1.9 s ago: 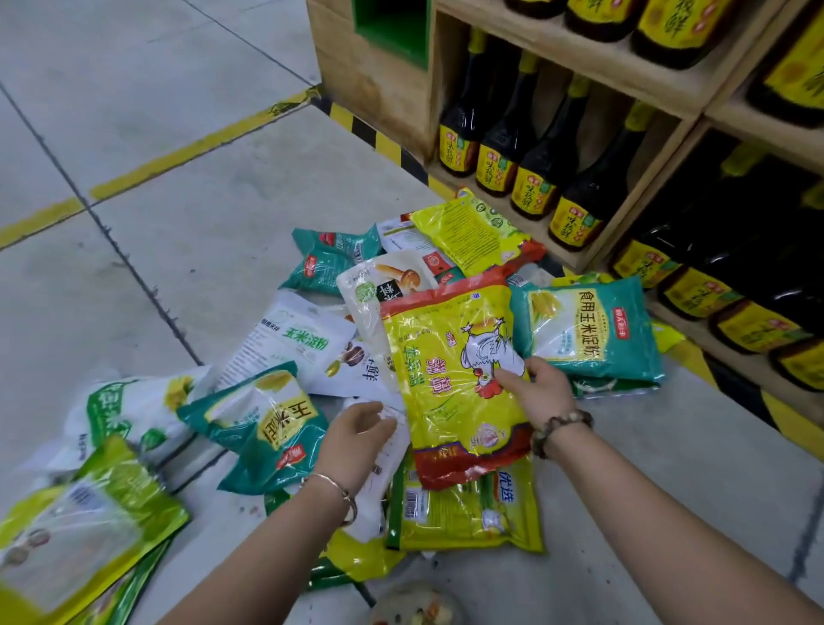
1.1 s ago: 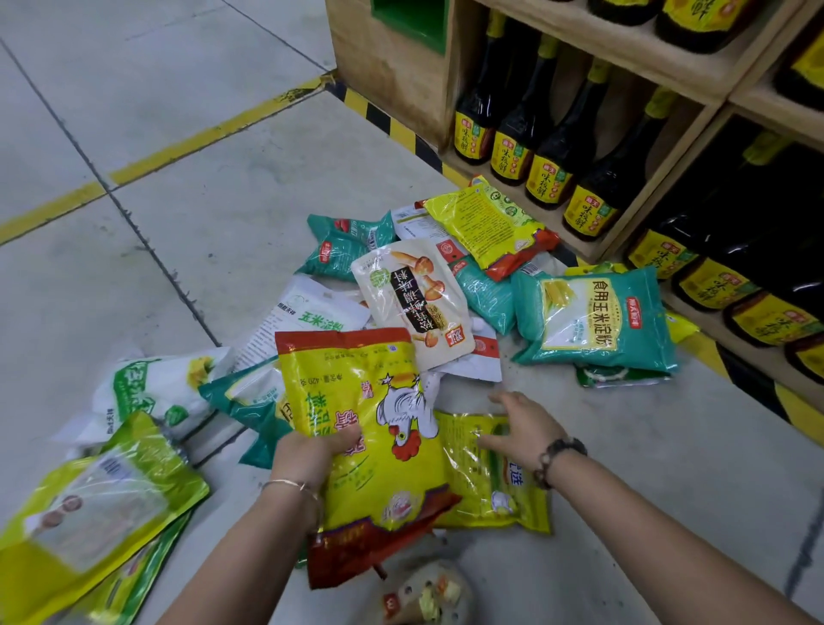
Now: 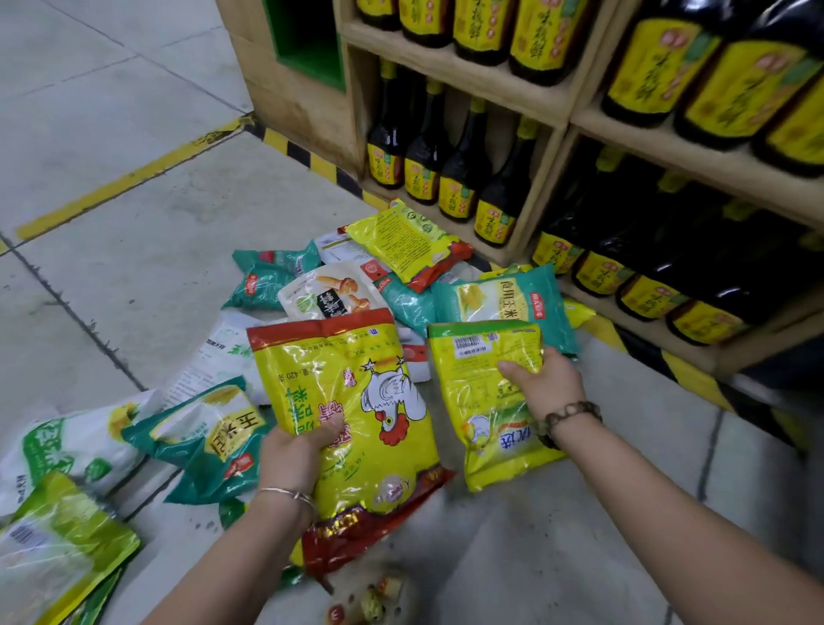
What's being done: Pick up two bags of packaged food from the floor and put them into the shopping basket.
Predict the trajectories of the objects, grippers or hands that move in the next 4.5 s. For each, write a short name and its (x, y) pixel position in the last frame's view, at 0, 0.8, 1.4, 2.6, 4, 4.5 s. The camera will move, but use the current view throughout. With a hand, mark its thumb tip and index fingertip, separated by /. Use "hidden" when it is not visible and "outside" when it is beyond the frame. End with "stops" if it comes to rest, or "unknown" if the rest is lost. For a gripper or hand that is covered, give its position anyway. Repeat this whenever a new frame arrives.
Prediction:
large yellow chicken bag with red edges: (350, 432) (621, 238) outside outside outside outside
yellow bag with green edge and barcode: (496, 402) outside hidden hidden hidden hidden
teal corn starch bag: (502, 307) (502, 307) (502, 307) (502, 307) (502, 307) (540, 316)
left hand: (351, 415)/(334, 423) (683, 189)/(614, 168) unknown
right hand: (500, 358)/(522, 354) outside unknown

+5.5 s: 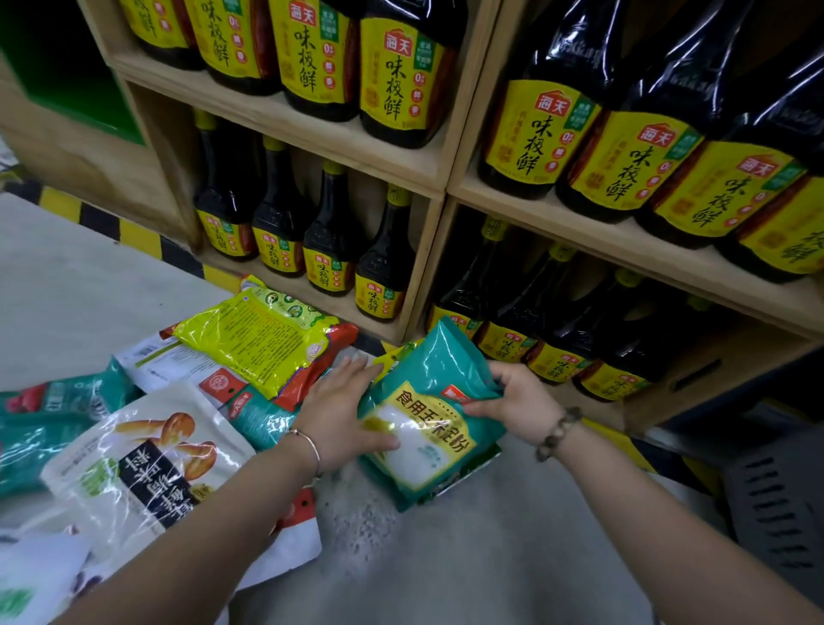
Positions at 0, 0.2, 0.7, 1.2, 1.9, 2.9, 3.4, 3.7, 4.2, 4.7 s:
teal corn starch bag: (427, 415) (428, 434) (341, 466) (326, 465) (402, 407) hidden hidden hidden outside outside
small yellow-green seasoning bag: (390, 361) (390, 361) (431, 398) (430, 414) (533, 369) outside outside outside outside outside
left hand: (399, 438)/(382, 355) (410, 460)/(404, 399) (334, 453)/(324, 458) (320, 448)/(312, 454) (378, 371)/(380, 375) outside outside unknown
right hand: (460, 415)/(454, 389) (457, 416)/(451, 393) (454, 396)/(463, 371) (421, 417)/(468, 391) (549, 372)/(558, 362) outside outside outside outside outside

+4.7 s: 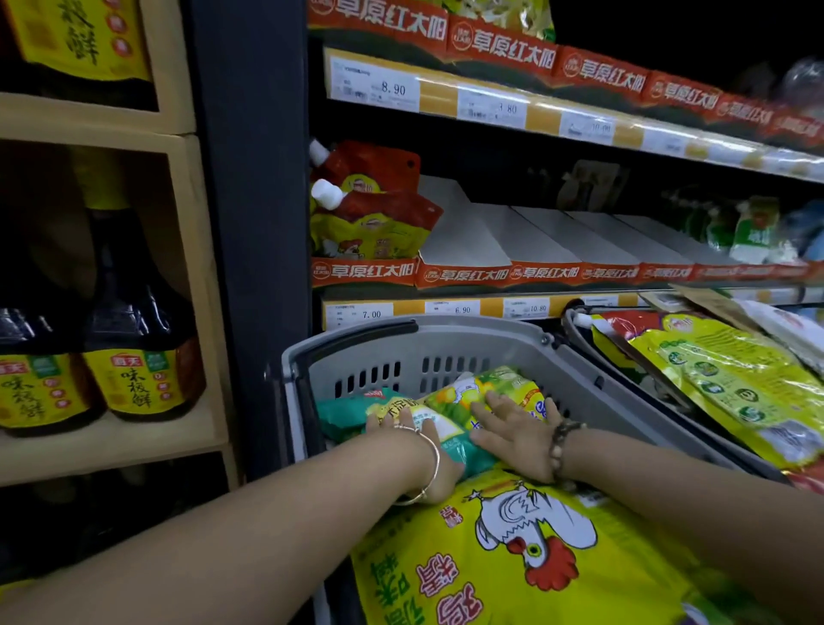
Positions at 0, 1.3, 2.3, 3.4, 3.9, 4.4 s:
left hand: (457, 461)/(427, 410) outside unknown
right hand: (470, 432)/(470, 401) outside unknown

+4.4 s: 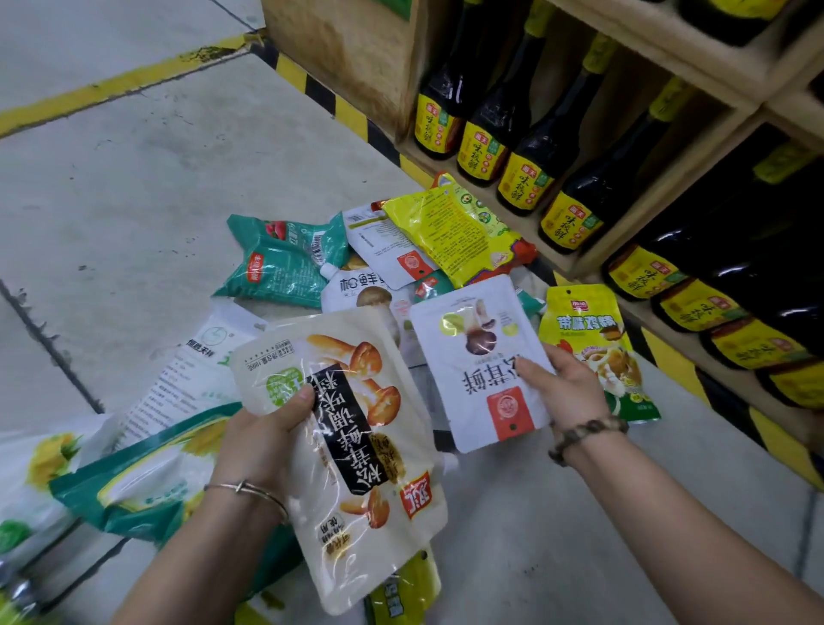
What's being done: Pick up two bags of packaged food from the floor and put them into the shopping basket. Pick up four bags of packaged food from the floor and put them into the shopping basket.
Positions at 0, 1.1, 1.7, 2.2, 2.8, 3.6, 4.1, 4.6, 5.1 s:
cream mushroom pouch with black label: (345, 445) hidden hidden outside outside outside hidden hidden hidden
white mushroom packet with red label: (482, 361) hidden hidden outside hidden hidden hidden hidden hidden
left hand: (315, 386)/(316, 382) outside unknown

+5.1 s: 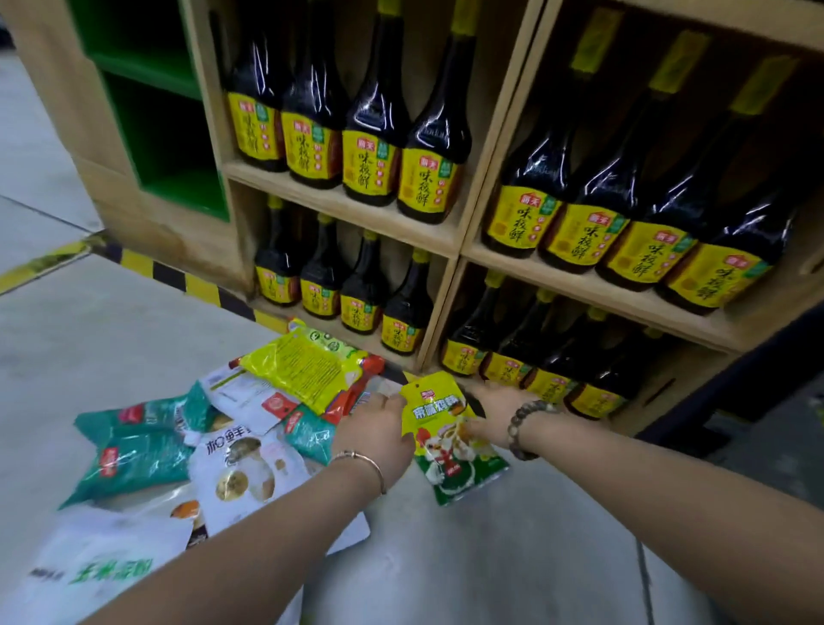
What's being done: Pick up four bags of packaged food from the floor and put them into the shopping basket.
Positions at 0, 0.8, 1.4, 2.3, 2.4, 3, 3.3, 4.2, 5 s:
yellow and green spouted chicken seasoning pouch: (451, 436) (444, 437) (355, 449) (125, 531) (121, 528) (182, 509) (176, 472) (174, 445) (647, 243)
white mushroom packet with red label: (345, 528) (345, 528) (322, 521) (289, 512) (302, 487) (270, 526) (218, 542) (208, 512) outside
white spouted mushroom pouch: (245, 474) (245, 474) (245, 474) (245, 474) (245, 474) (245, 474) (245, 474) (287, 462) outside
seasoning packet with gold top: hidden hidden hidden hidden hidden hidden hidden (290, 400) outside
left hand: (411, 424)/(405, 389) (390, 460)/(379, 447) (359, 473)/(354, 470) (135, 548)/(115, 557) (133, 542)/(114, 552) (199, 509)/(215, 530) (207, 539)/(200, 538) (191, 522)/(191, 509) (808, 498)/(689, 461)
right hand: (462, 423)/(463, 385) (450, 450)/(464, 443) (369, 472)/(373, 454) (331, 494)/(298, 483) (350, 479)/(316, 468) (291, 524)/(279, 508) (259, 522)/(258, 518) (309, 472)/(317, 456) outside

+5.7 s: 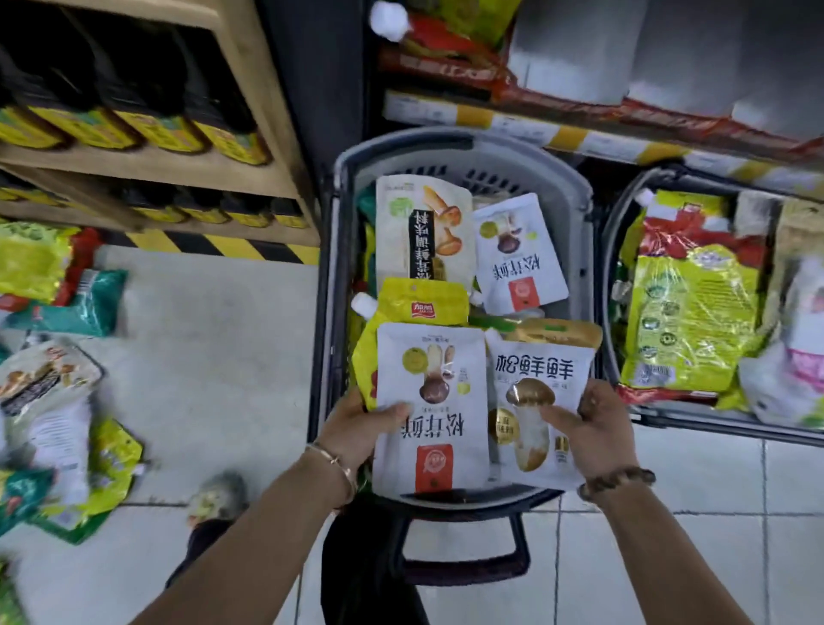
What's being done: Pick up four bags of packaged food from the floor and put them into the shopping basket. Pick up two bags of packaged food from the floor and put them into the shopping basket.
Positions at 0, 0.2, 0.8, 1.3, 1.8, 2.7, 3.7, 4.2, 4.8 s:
yellow and green spouted chicken seasoning pouch: (406, 322) (422, 325) (426, 320) (423, 322) (343, 356) hidden hidden hidden hidden
white mushroom packet with red label: (431, 407) (446, 398) (451, 382) (450, 387) (372, 424) hidden hidden hidden hidden
white spouted mushroom pouch: (536, 410) (533, 407) (546, 389) (538, 394) (431, 457) hidden hidden hidden hidden
seasoning packet with gold top: (556, 334) (548, 336) (553, 325) (540, 329) (431, 380) hidden hidden hidden hidden
yellow chicken pouch with clear back window: outside outside outside outside outside outside outside outside (13, 541)
left hand: (407, 410)/(409, 383) (428, 399)/(410, 379) (441, 403)/(421, 347) (437, 399)/(417, 351) (91, 511)/(69, 470) outside outside outside outside
right hand: (545, 409)/(554, 394) (539, 406)/(543, 389) (462, 402)/(499, 359) (460, 403)/(508, 355) (247, 448)/(258, 385) outside outside outside outside

